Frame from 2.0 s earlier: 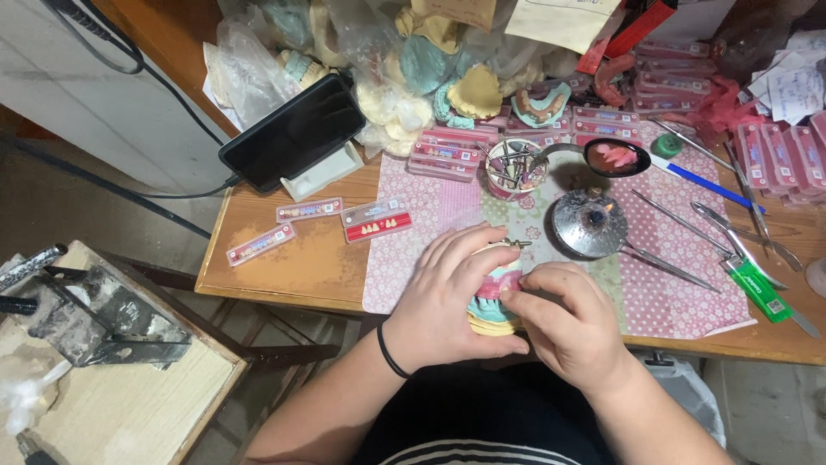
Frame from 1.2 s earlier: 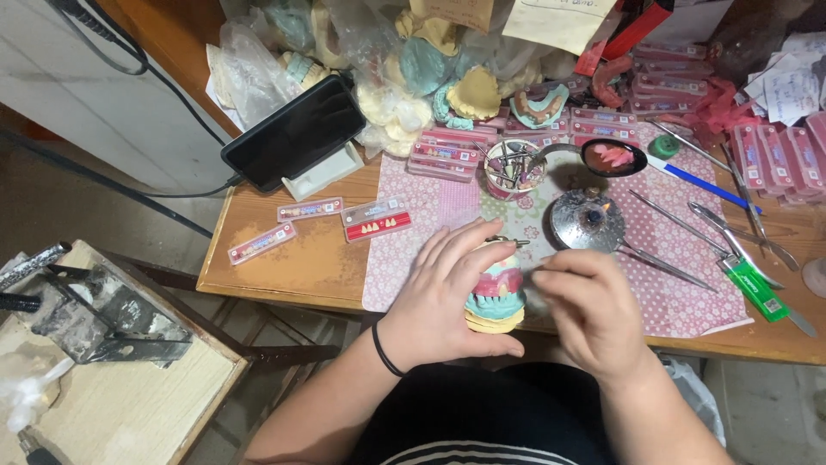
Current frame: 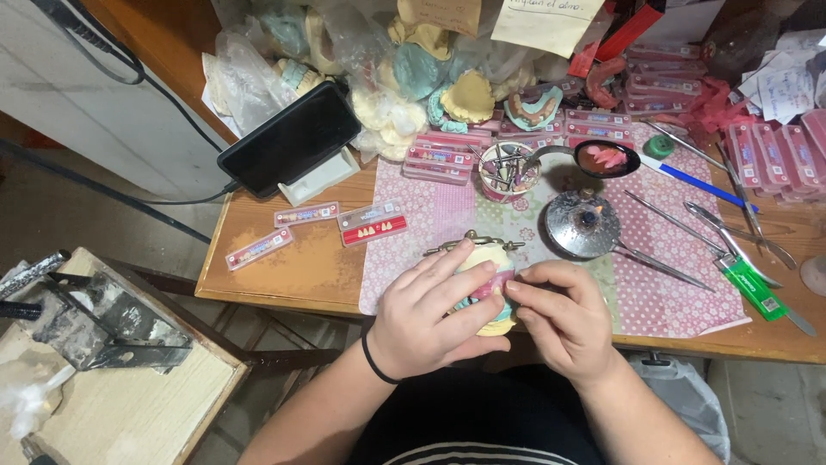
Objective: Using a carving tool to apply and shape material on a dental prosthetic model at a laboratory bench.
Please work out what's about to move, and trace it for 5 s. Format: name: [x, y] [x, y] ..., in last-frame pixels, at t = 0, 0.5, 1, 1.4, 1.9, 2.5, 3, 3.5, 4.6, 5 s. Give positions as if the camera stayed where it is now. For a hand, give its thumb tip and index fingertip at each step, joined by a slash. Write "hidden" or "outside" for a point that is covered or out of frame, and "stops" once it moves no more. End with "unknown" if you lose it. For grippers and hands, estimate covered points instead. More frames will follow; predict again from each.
dental model on hinged articulator: [485, 287] [484, 288] [483, 287] [485, 287] [488, 286] [497, 283] [493, 293] [491, 312] [500, 283] [493, 267]
left hand: [516, 341]/[499, 304] [514, 342]/[498, 305] [481, 312]/[458, 255] [484, 304]/[489, 250] [486, 332]/[491, 236] [513, 346]/[487, 222] [502, 352]/[492, 230] [507, 371]/[497, 268] [490, 266]/[504, 227] [444, 200]/[490, 201]
right hand: [523, 307]/[512, 285] [526, 323]/[502, 277] [518, 318]/[531, 274] [511, 319]/[508, 288] [499, 337]/[537, 243] [508, 340]/[553, 228] [505, 361]/[554, 242] [507, 373]/[549, 266] [518, 313]/[529, 290] [569, 292]/[583, 274]

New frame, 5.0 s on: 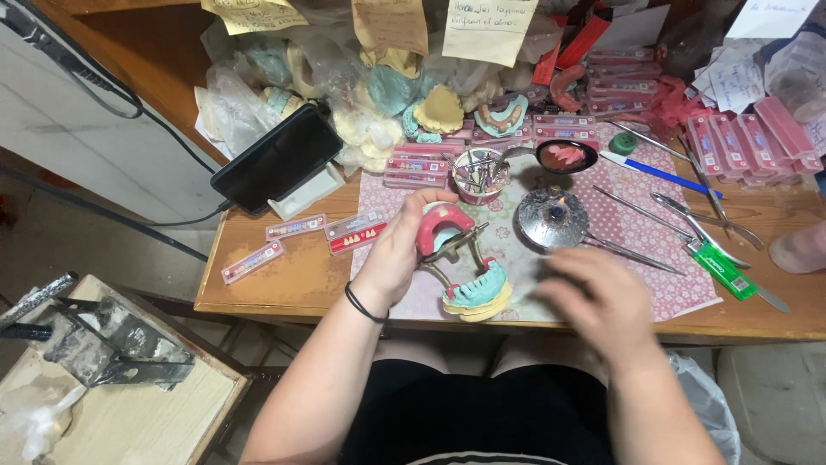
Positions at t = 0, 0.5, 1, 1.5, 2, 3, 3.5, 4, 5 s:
dental model on hinged articulator: [462, 262] [468, 261] [491, 261] [491, 268] [493, 268] [489, 268] [488, 268] [490, 267] [480, 263]
metal wax carving tool: [631, 253] [636, 244] [641, 235] [664, 218] [648, 198] [560, 269] [563, 275] [608, 230] [553, 279]
left hand: [411, 202]/[457, 202] [468, 249]/[466, 214] [489, 252]/[484, 208] [489, 267]/[485, 219] [491, 269]/[487, 220] [485, 267]/[482, 221] [484, 267]/[483, 221] [487, 263]/[481, 220] [470, 245]/[469, 208]
right hand: [539, 282]/[549, 264] [668, 267]/[640, 245] [630, 225]/[617, 216] [669, 209]/[645, 201] [651, 187]/[630, 183] [574, 274]/[560, 266] [565, 279]/[552, 267] [624, 228]/[600, 221] [496, 260]/[524, 267]

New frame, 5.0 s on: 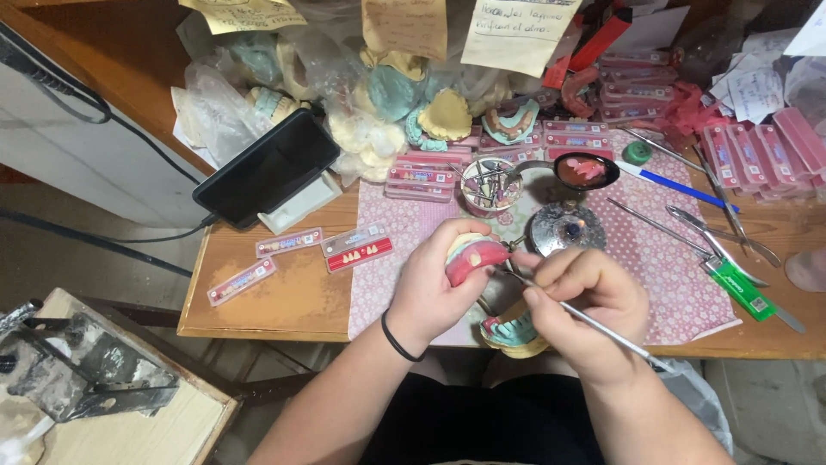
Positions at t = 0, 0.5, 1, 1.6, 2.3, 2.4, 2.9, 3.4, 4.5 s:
metal wax carving tool: [585, 319] [572, 322] [567, 329] [554, 342] [561, 325] [563, 324] [550, 271] [557, 269] [674, 191]
right hand: [519, 293]/[549, 302] [515, 296]/[543, 309] [513, 298]/[535, 314] [504, 296]/[538, 320] [512, 280]/[548, 314] [512, 281]/[546, 311] [496, 268]/[525, 273] [495, 268]/[536, 269] [628, 165]/[657, 172]

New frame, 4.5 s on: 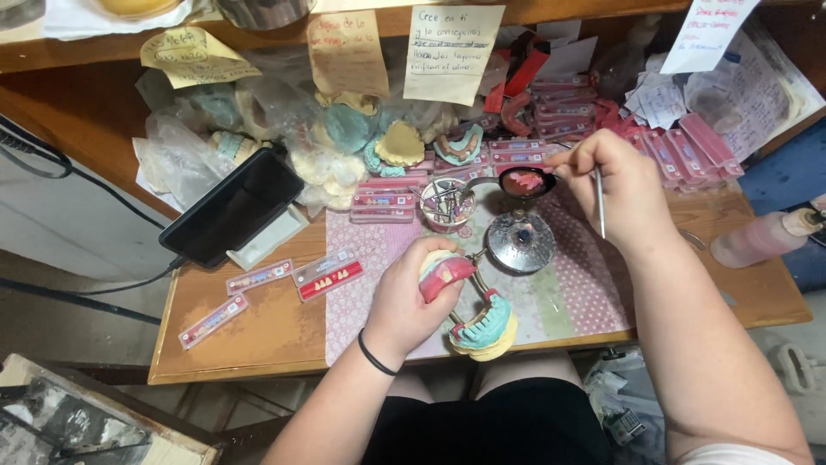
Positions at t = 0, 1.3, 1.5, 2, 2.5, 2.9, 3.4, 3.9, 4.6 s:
metal wax carving tool: [598, 189] [592, 261] [588, 259] [583, 255] [607, 219] [606, 221] [525, 301] [511, 323] [610, 238]
left hand: [458, 284]/[451, 248] [482, 308]/[453, 249] [483, 314]/[455, 251] [472, 307]/[457, 253] [472, 308]/[463, 251] [464, 303]/[464, 253] stops
right hand: [558, 170]/[581, 174] [583, 253]/[578, 246] [587, 255]/[584, 248] [583, 256]/[582, 246] [600, 210]/[586, 199] [597, 213]/[586, 205] [538, 312]/[521, 296] [514, 337]/[501, 318] [620, 233]/[609, 232]

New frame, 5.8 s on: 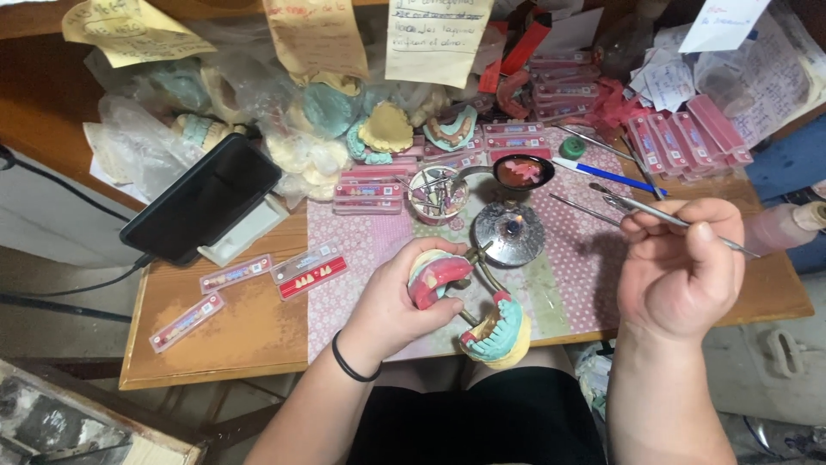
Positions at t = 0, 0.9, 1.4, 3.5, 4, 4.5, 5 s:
dental model on hinged articulator: [470, 305] [473, 304] [473, 305] hidden [516, 330] [535, 333] [510, 317]
metal wax carving tool: [674, 221] [601, 250] [686, 260] outside [682, 306] [643, 262] [634, 264]
right hand: [693, 228]/[686, 218] [597, 247]/[597, 246] [700, 263]/[700, 254] outside [723, 309]/[694, 303] [663, 259]/[645, 259] [647, 275]/[649, 258]

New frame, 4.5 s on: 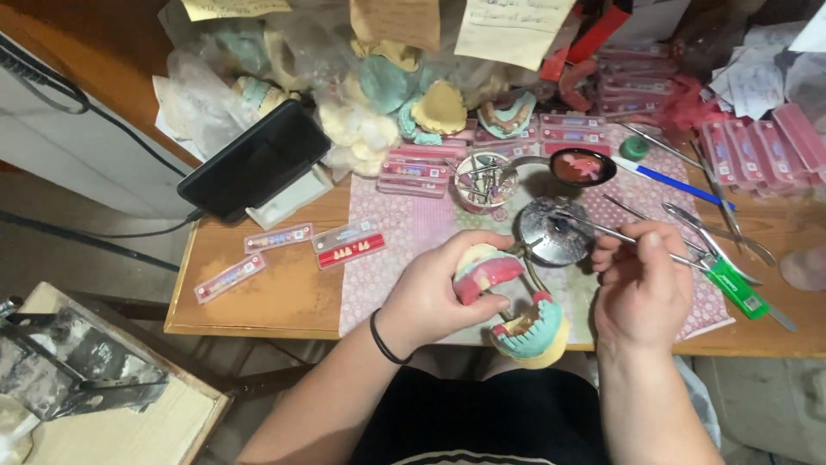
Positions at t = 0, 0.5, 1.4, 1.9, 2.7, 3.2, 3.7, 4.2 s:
dental model on hinged articulator: [511, 302] [488, 286] [223, 331] [211, 336] [380, 295] [433, 279] [436, 290] [432, 293]
metal wax carving tool: [632, 240] [626, 244] [615, 250] stops
small artificial tooth: hidden hidden hidden hidden [462, 241] [497, 249] [451, 287] [448, 292]
left hand: [503, 303]/[507, 246] [467, 275]/[471, 233] [194, 324]/[162, 285] [185, 328]/[157, 288] [356, 279]/[345, 238] [428, 274]/[437, 227] [450, 286]/[448, 241] [454, 291]/[447, 245]
right hand: [650, 236]/[633, 236] [637, 255]/[640, 237] [335, 256]/[333, 256] [337, 263]/[337, 261] [472, 249]/[467, 242] [506, 258]/[510, 245] [458, 295]/[459, 290] [448, 299]/[452, 291]

